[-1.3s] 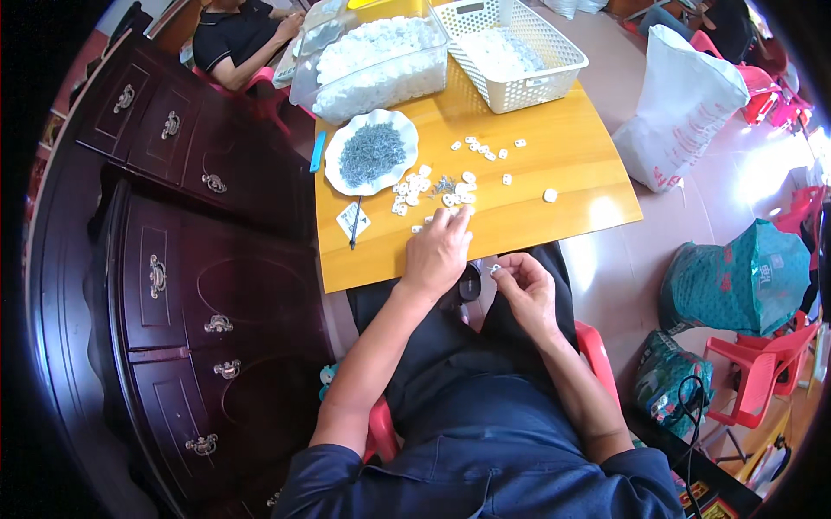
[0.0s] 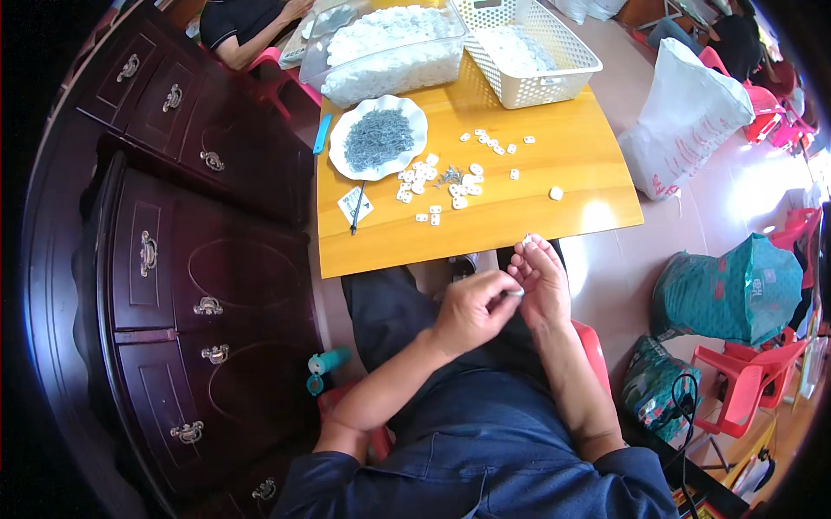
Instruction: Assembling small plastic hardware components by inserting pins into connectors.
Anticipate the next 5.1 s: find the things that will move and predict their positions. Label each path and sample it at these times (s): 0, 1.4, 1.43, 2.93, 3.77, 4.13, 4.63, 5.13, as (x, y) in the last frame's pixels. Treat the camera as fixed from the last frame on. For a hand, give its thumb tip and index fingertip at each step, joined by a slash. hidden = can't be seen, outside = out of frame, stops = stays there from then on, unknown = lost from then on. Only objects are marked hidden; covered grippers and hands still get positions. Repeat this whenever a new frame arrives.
white connector base with pins: (527, 240) (484, 272) (484, 272) (480, 279) (470, 286) stops
white plastic connector cover: (515, 292) (466, 269) (465, 269) (474, 275) stops
left hand: (514, 292)/(513, 288) (465, 277)/(469, 260) (465, 278)/(470, 261) (471, 281)/(477, 266) (473, 287)/(474, 262) (476, 290)/(477, 270) stops
right hand: (531, 245)/(530, 238) (488, 276)/(487, 269) (488, 276)/(487, 269) (484, 278)/(482, 272) (482, 274)/(474, 282) (481, 277)/(470, 287) (482, 278)/(472, 292) (485, 275)/(471, 285)

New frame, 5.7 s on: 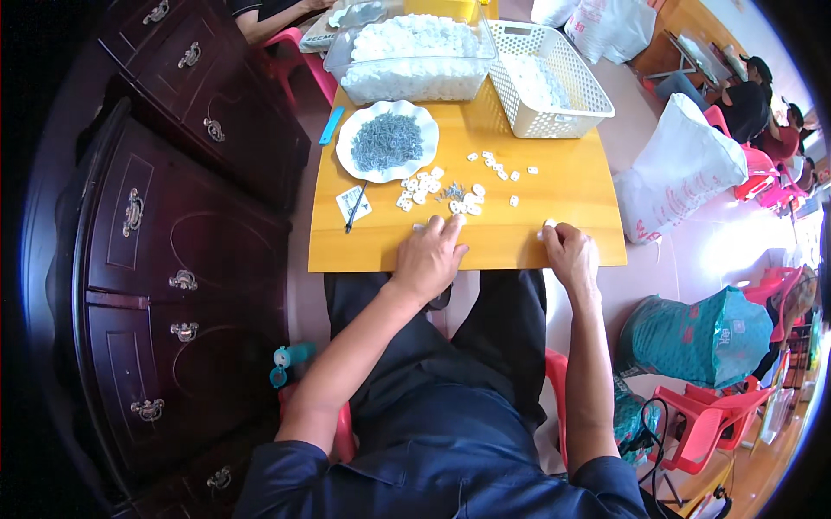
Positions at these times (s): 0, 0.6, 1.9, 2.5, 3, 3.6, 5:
white two-hole connector base: hidden (463, 228) (463, 228) (463, 228) (463, 228) (463, 228) (455, 261)
white plastic connector cover: hidden (477, 250) (511, 222) stops
left hand: (461, 248)/(458, 221) (471, 255)/(470, 246) (444, 204)/(438, 202) (458, 258)/(454, 255) (458, 266)/(455, 266) (446, 249)/(441, 252) (450, 254)/(448, 259)
right hand: (547, 226)/(553, 238) (490, 250)/(484, 252) (492, 242)/(493, 234) (470, 253)/(463, 270) (467, 269)/(463, 277) (476, 245)/(478, 244) (455, 265)/(462, 266)

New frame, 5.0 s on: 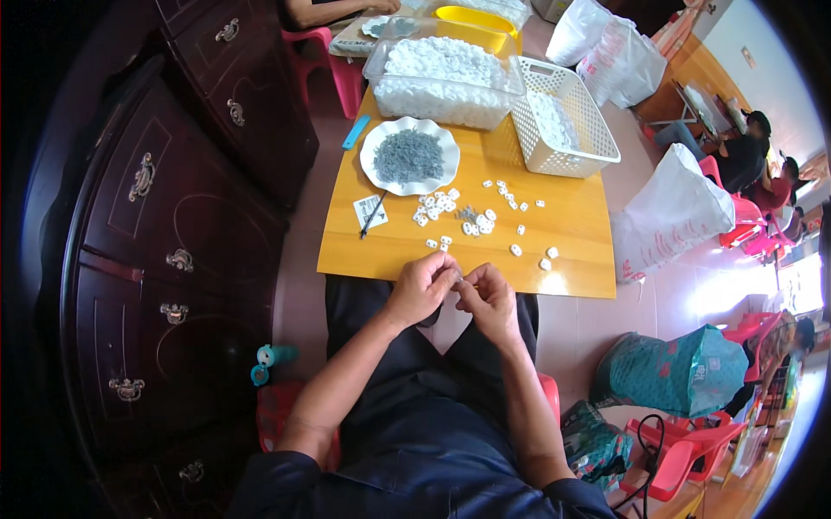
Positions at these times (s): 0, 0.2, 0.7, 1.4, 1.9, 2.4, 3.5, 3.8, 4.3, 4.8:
white two-hole connector base: (464, 279) (464, 279) (466, 280) (467, 282) (468, 283) (478, 283) (521, 282) (505, 284) (493, 288) (498, 290)
white plastic connector cover: (515, 249) (515, 249) (515, 249) (515, 249) (515, 249) (515, 249) (494, 257) (474, 276) (466, 282) (466, 279)
small metal pins: (460, 275) (460, 277) (461, 282) (461, 285) (465, 284) (472, 285) (515, 283) (499, 287) (489, 292) (493, 293)
left hand: (458, 272)/(455, 276) (459, 275)/(456, 276) (460, 274)/(456, 275) (458, 276)/(454, 278) (461, 279)/(456, 279) (464, 273)/(465, 275) (497, 261)/(491, 254) (471, 283)/(479, 271) (466, 288)/(469, 279) (466, 282)/(465, 276)
right hand: (461, 283)/(467, 286) (460, 286)/(466, 287) (471, 282)/(467, 275) (471, 284)/(470, 280) (468, 285)/(468, 282) (479, 286)/(478, 282) (524, 283)/(521, 280) (507, 285)/(505, 284) (498, 290)/(496, 287) (502, 291)/(500, 289)

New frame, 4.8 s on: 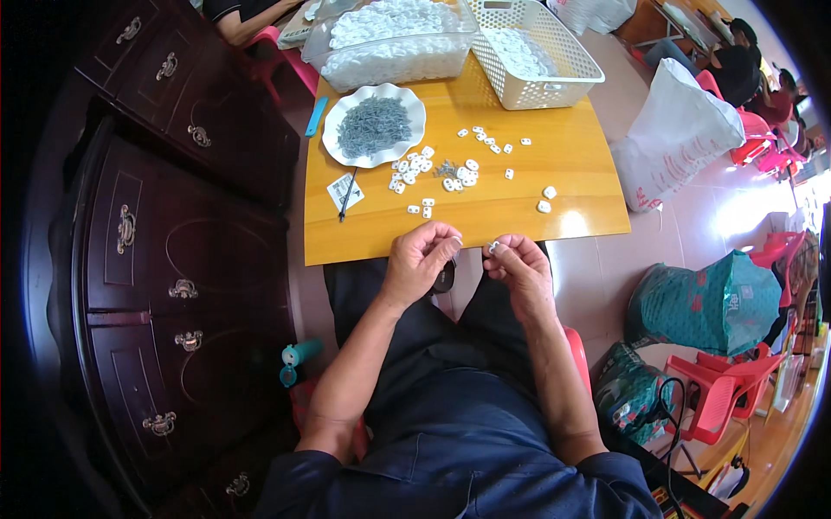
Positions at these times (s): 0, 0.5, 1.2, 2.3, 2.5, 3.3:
white two-hole connector base: (493, 245) (488, 250) (476, 255) (467, 256) stops
white plastic connector cover: (457, 240) (459, 244) (466, 251) (464, 253) (466, 256) (466, 260)
small metal pins: (491, 249) (485, 254) (475, 259) hidden hidden hidden
left hand: (458, 243)/(456, 237) (460, 253)/(462, 236) (465, 261)/(469, 243) (471, 265)/(469, 238) (470, 266)/(468, 246) (473, 264)/(473, 249)
right hand: (500, 246)/(497, 244) (494, 248)/(492, 246) (484, 255)/(482, 253) (476, 251)/(466, 248) (481, 249)/(465, 250) (478, 254)/(466, 266)

